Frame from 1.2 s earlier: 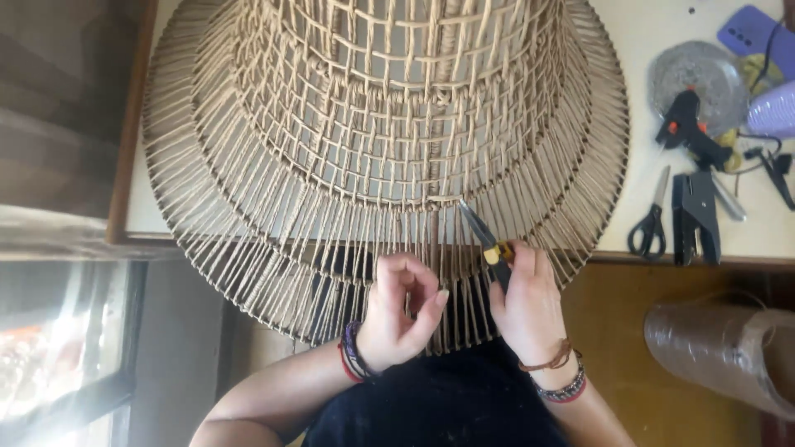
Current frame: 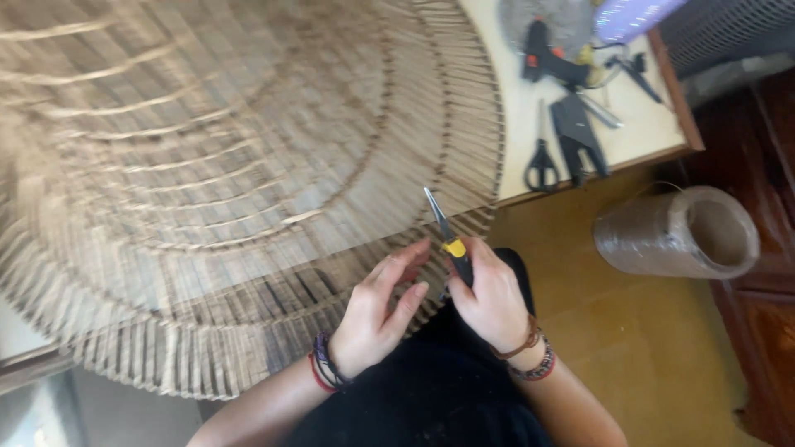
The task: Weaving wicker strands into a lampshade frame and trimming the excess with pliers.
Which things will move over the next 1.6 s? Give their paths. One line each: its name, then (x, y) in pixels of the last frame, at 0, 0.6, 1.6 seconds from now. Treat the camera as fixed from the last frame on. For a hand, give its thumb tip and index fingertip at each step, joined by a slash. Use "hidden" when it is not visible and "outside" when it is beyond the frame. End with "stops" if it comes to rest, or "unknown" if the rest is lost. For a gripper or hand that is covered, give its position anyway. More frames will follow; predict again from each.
needle-nose pliers with yellow and black handles: (453, 246) (667, 170) (655, 93)
left hand: (423, 287)/(424, 245) (690, 175)/(683, 143) (624, 77)/(626, 75)
right hand: (459, 277)/(454, 252) (641, 207)/(655, 176) (647, 131)/(682, 88)

